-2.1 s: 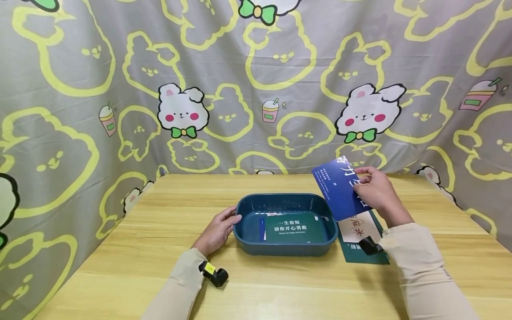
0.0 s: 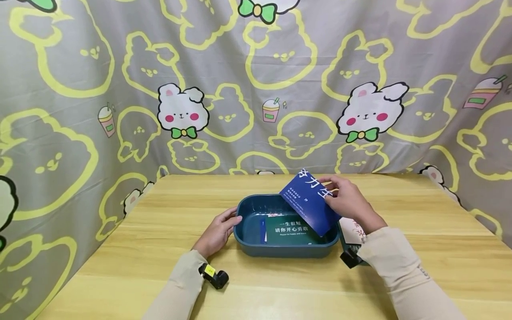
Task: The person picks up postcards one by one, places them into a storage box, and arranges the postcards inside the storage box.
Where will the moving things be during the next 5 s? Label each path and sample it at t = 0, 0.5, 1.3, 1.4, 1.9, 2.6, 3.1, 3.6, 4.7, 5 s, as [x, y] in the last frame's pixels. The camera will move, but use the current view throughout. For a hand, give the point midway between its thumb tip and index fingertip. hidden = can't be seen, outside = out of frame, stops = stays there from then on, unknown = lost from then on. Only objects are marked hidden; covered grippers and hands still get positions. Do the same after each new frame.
blue postcard with large white characters: [310, 202] [308, 208] [301, 216] [300, 217] [300, 221] [296, 223] [296, 224] [295, 225] stops
right hand: [323, 189] [316, 195] [307, 203] [306, 204] [301, 207] [297, 212] [295, 214] [292, 221] [293, 216] [300, 203]

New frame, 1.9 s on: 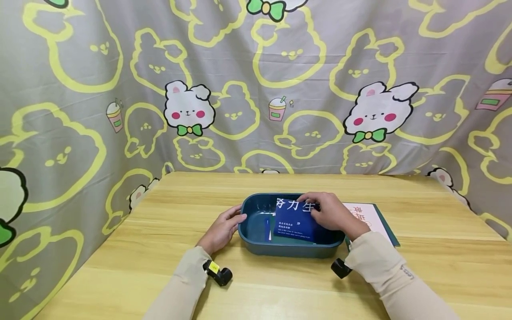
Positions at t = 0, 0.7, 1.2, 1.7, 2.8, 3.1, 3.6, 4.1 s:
right hand: [307, 207] [302, 212] [300, 213] [297, 220] [299, 216] [306, 202] [348, 192] [369, 225]

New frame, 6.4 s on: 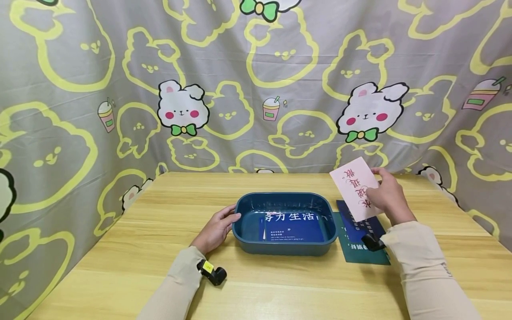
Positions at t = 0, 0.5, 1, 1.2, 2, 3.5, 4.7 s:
pink postcard with red characters: [358, 189] [357, 188] [354, 185] [353, 185] [343, 182] [326, 185] [308, 198]
right hand: [373, 182] [372, 179] [369, 177] [369, 176] [359, 171] [340, 173] [317, 186]

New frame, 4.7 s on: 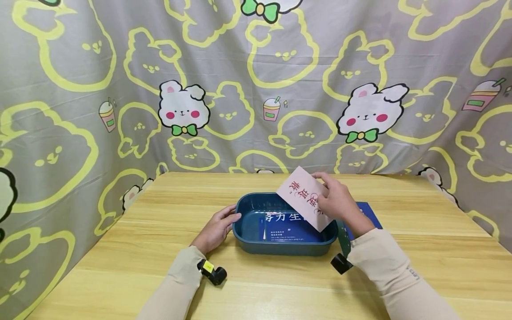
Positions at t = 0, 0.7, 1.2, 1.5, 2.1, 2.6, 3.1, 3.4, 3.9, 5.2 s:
pink postcard with red characters: [308, 198] [299, 209] [296, 217] [296, 218] [296, 221] [296, 222] [293, 227] stops
right hand: [317, 186] [307, 196] [298, 205] [296, 207] [294, 211] [294, 213] [298, 206] [308, 199] [328, 192] [374, 210]

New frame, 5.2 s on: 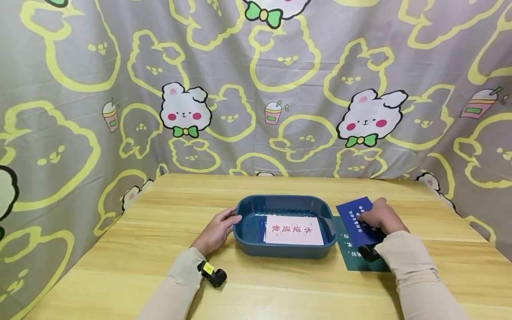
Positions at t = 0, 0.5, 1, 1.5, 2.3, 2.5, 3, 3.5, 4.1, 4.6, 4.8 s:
blue postcard with three lines of text: [361, 221] [360, 211] [357, 203] [353, 197] [345, 192] [344, 190] [336, 185] [324, 186] [308, 198] [299, 210] [297, 215]
right hand: [373, 213] [373, 204] [372, 194] [369, 189] [360, 180] [360, 177] [353, 173] [340, 172] [319, 184] [306, 196] [303, 200]

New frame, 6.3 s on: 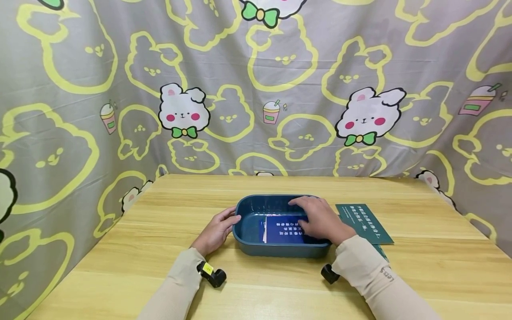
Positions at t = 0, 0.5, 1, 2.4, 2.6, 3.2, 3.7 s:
green postcard with two lines of text: [365, 223] [365, 223] [365, 223] hidden [363, 204] [361, 195] [361, 191]
right hand: [296, 213] [319, 193] [359, 207] unknown

